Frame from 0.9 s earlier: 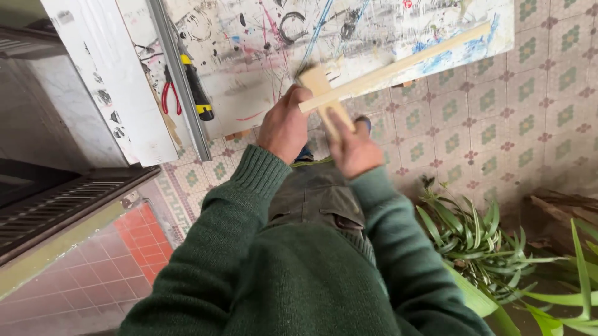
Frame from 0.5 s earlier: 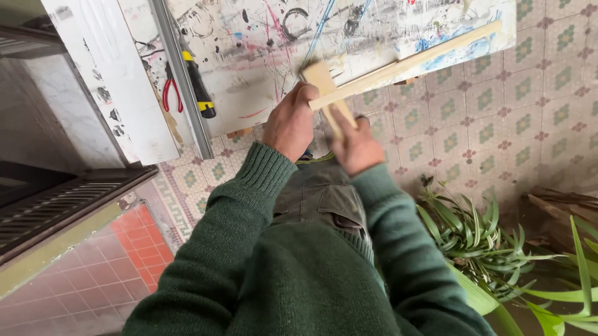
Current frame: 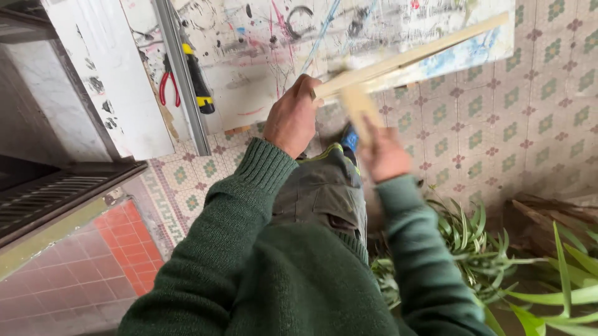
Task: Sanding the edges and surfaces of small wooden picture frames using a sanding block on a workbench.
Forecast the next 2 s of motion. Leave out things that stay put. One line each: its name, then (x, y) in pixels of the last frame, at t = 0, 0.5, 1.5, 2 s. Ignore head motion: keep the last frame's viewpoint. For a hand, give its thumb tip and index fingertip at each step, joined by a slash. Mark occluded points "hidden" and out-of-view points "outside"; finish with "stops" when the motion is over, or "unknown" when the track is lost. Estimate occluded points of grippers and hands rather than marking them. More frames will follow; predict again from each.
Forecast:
light wooden picture frame: (404, 59) (330, 36) (398, 81) (401, 88)
wooden hand brush: (357, 105) (373, 88) (348, 72) (329, 88)
left hand: (317, 100)/(316, 88) (293, 59)/(281, 25) (307, 116)/(312, 109) (314, 122)/(319, 111)
right hand: (365, 144)/(369, 113) (371, 134)/(371, 102) (354, 115)/(363, 91) (344, 128)/(351, 97)

